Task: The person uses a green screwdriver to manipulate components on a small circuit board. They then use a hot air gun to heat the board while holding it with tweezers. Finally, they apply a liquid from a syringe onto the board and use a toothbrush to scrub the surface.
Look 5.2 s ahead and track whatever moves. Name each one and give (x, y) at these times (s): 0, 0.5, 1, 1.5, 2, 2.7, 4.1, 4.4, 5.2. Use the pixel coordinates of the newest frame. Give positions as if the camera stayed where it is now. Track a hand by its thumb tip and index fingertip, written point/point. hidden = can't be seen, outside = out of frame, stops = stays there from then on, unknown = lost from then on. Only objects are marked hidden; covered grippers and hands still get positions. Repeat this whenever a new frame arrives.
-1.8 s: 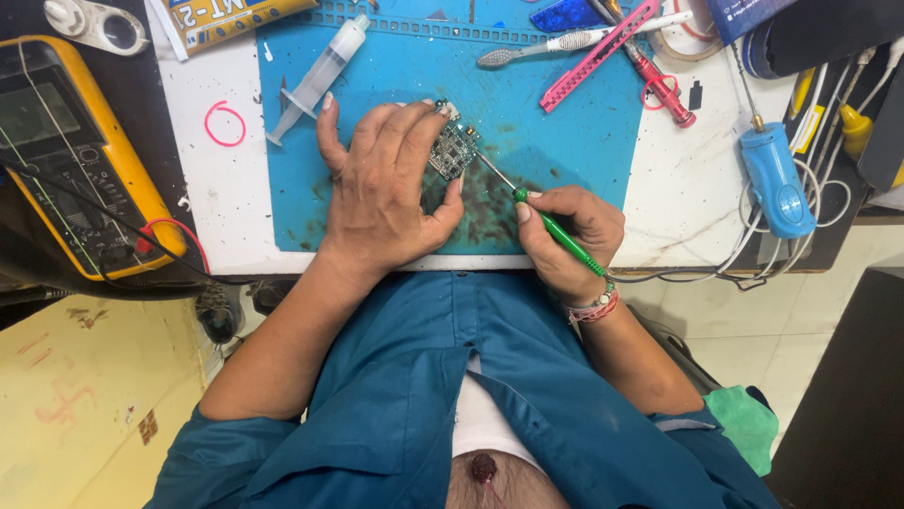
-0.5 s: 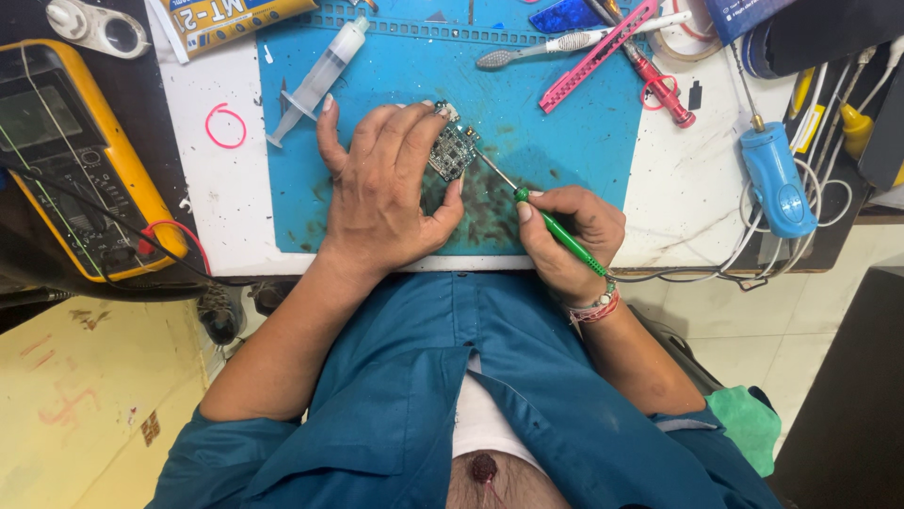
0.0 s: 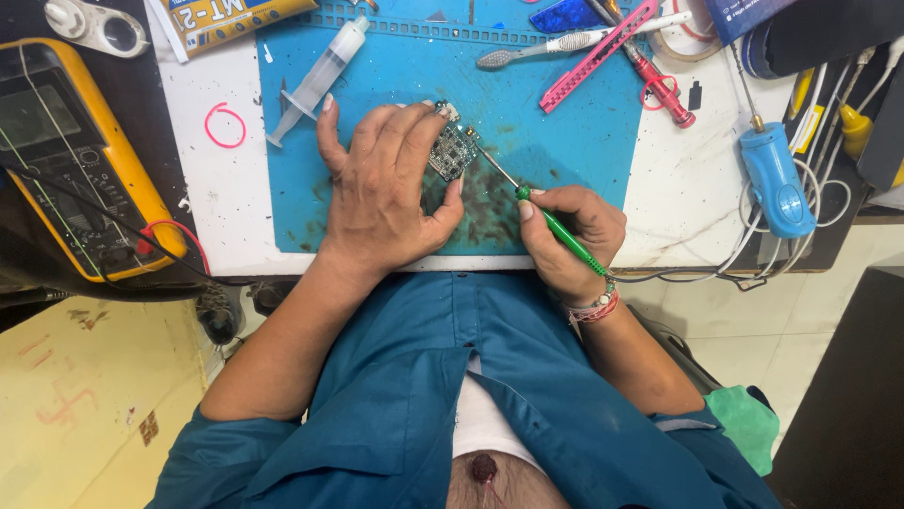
green-handled soldering iron: (548, 221) (549, 215) (549, 215) (547, 213) (546, 215) (555, 210) (576, 220) (553, 195) (561, 196)
small green circuit board: (449, 147) (449, 147) (449, 147) (448, 146) (447, 142) (449, 138) (444, 144) (450, 148) (464, 130)
left hand: (459, 185)/(438, 115) (458, 185)/(437, 116) (457, 184)/(438, 117) (455, 184)/(437, 117) (452, 182)/(440, 119) (451, 179)/(438, 115) (452, 179)/(436, 95) (453, 188)/(439, 108) (461, 182)/(434, 108)
right hand: (529, 202)/(537, 199) (532, 200)/(541, 194) (531, 200)/(542, 194) (531, 198)/(539, 190) (529, 198)/(535, 192) (536, 196)/(544, 189) (554, 205)/(561, 197) (532, 185)/(537, 174) (535, 187)/(541, 181)

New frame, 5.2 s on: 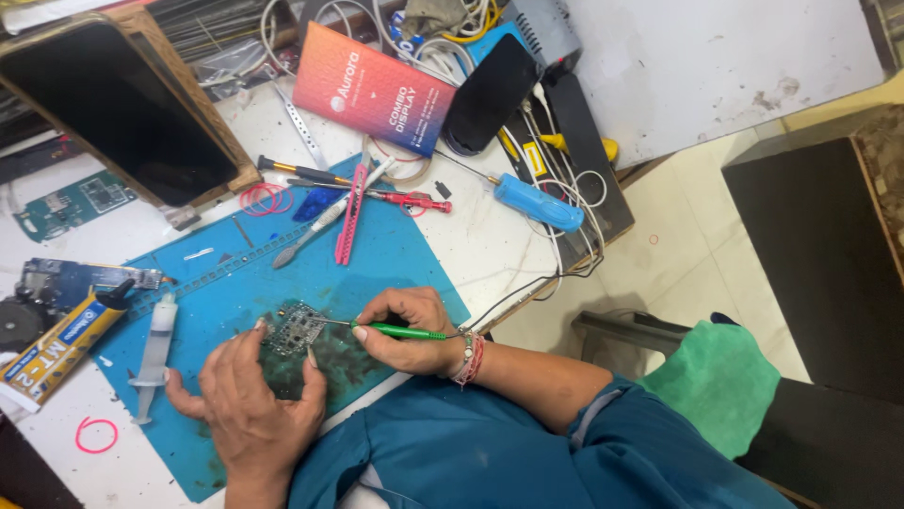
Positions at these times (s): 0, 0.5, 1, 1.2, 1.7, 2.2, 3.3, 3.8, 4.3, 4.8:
small green circuit board: (294, 329) (298, 324) (296, 326) (297, 326) (296, 327) (297, 327) (289, 333) (284, 334) (278, 343) (272, 343)
left hand: (314, 364)/(260, 330) (314, 356)/(266, 320) (312, 357)/(270, 324) (313, 357)/(271, 325) (312, 358)/(271, 326) (313, 359)/(272, 327) (312, 357)/(252, 324) (314, 362)/(261, 322) (285, 379)/(256, 327) (299, 369)/(249, 329)
right hand: (364, 336)/(368, 329) (378, 321)/(378, 314) (373, 319)/(375, 312) (372, 320)/(373, 313) (367, 323)/(368, 318) (367, 324)/(367, 319) (371, 326)/(372, 315) (373, 322)/(374, 315) (375, 328)/(376, 319) (363, 339)/(365, 332)

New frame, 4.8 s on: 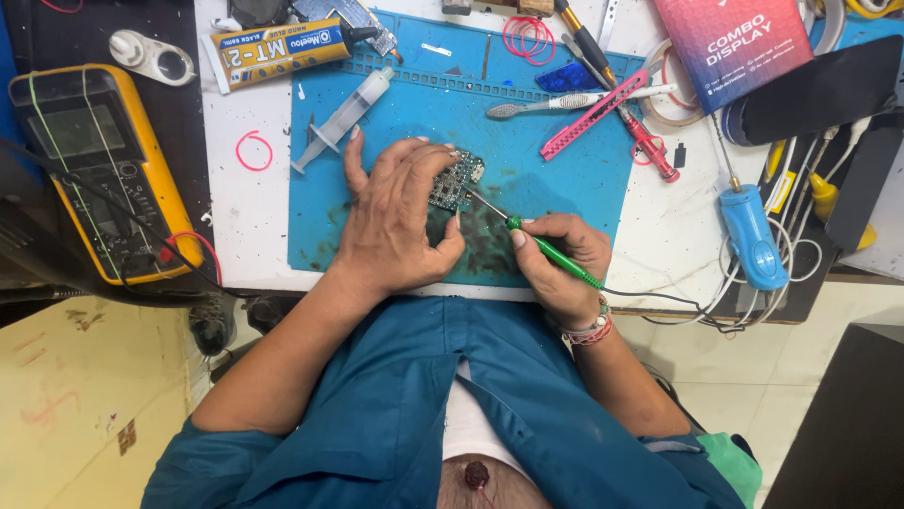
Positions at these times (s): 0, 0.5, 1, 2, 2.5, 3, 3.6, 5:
left hand: (456, 222)/(450, 154) (455, 222)/(451, 157) (456, 222)/(452, 159) (455, 223)/(453, 160) (456, 224)/(453, 161) (456, 223)/(454, 160) (457, 221)/(453, 160) (476, 214)/(446, 151)

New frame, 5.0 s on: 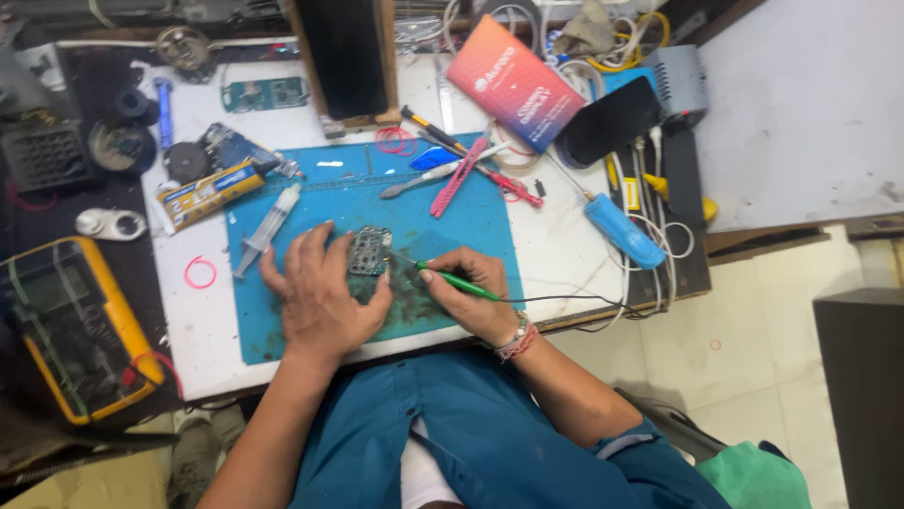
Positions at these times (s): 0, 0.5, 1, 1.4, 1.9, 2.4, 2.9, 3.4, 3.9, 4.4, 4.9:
green-handled soldering iron: (448, 279) (438, 278) (434, 276) (434, 274) (432, 276) (432, 280) (430, 280) (429, 279) (483, 276) (749, 132) (726, 92)
right hand: (428, 275)/(431, 269) (430, 273)/(433, 266) (429, 273)/(433, 267) (430, 273)/(433, 266) (430, 274)/(433, 267) (433, 278)/(436, 270) (432, 277)/(436, 271) (431, 276)/(435, 270) (477, 276)/(482, 273) (757, 125)/(754, 120) (757, 66)/(725, 76)

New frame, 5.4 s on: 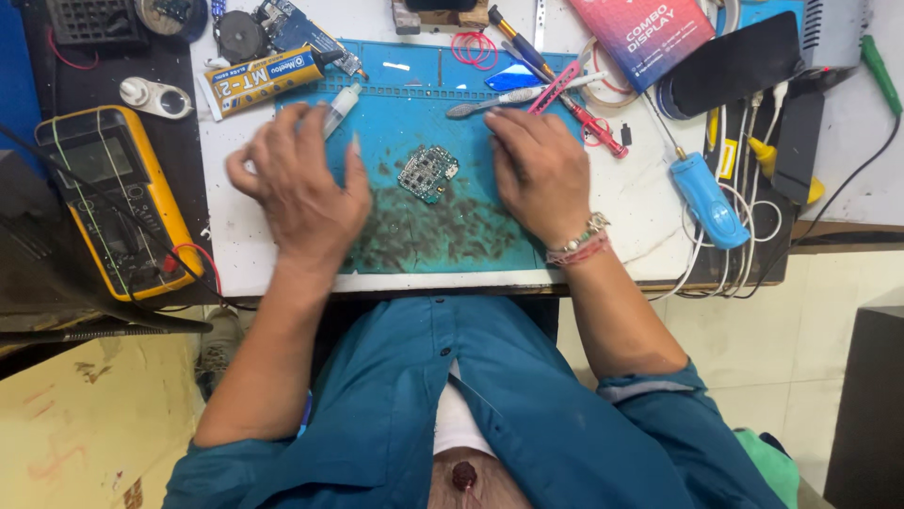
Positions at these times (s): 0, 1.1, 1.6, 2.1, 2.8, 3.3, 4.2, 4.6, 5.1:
clear plastic syringe: (329, 122) (384, 156) (388, 159) (386, 160) (353, 152) (325, 135) stops
pink utility knife: (551, 93) (558, 118) (522, 150) (511, 161) (530, 195) (506, 201) (486, 213) (480, 220) (478, 229)
left hand: (360, 156)/(328, 123) (384, 165)/(377, 136) (386, 167)/(381, 139) (388, 166)/(382, 137) (407, 202)/(388, 166) (413, 204)/(375, 156) (422, 214)/(394, 172) stops
right hand: (502, 142)/(498, 118) (550, 122)/(553, 106) (507, 149)/(513, 136) (496, 163)/(504, 149) (547, 196)/(531, 171) (505, 214)/(501, 196) (483, 218)/(485, 203) (475, 225)/(478, 212) (472, 232)/(475, 219)

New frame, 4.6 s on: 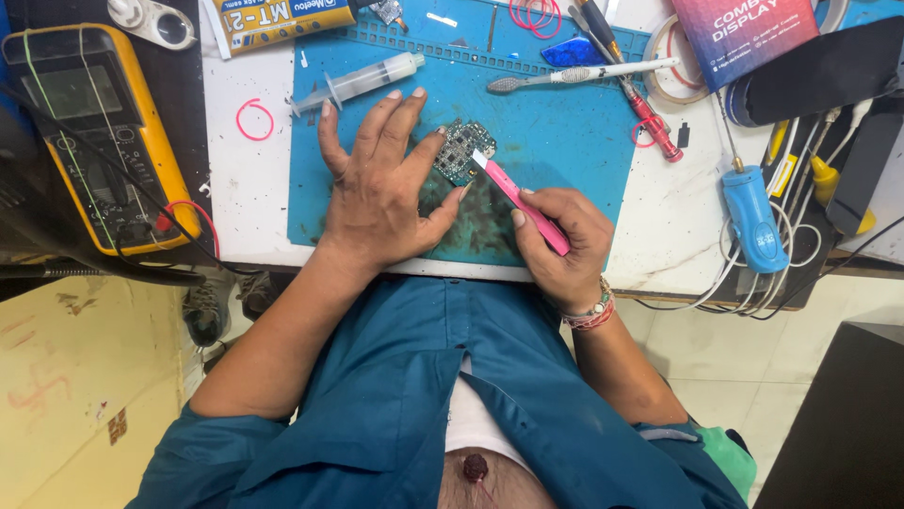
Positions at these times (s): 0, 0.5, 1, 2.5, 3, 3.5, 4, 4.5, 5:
pink utility knife: (524, 205) (521, 214) (521, 215) (583, 179) stops
black and yellow hot air gun: hidden hidden hidden hidden hidden hidden (487, 240) (366, 299) (349, 324)
left hand: (460, 193)/(437, 137) (459, 196)/(437, 138) (459, 197)/(437, 137) (466, 217)/(428, 170) unknown
right hand: (521, 212)/(528, 199) (517, 220)/(523, 207) (517, 220)/(521, 206) (568, 198)/(592, 179) (590, 214)/(613, 197) (529, 278)/(530, 273) (454, 269)/(441, 241) (414, 323)/(415, 320) (575, 229)/(510, 214)

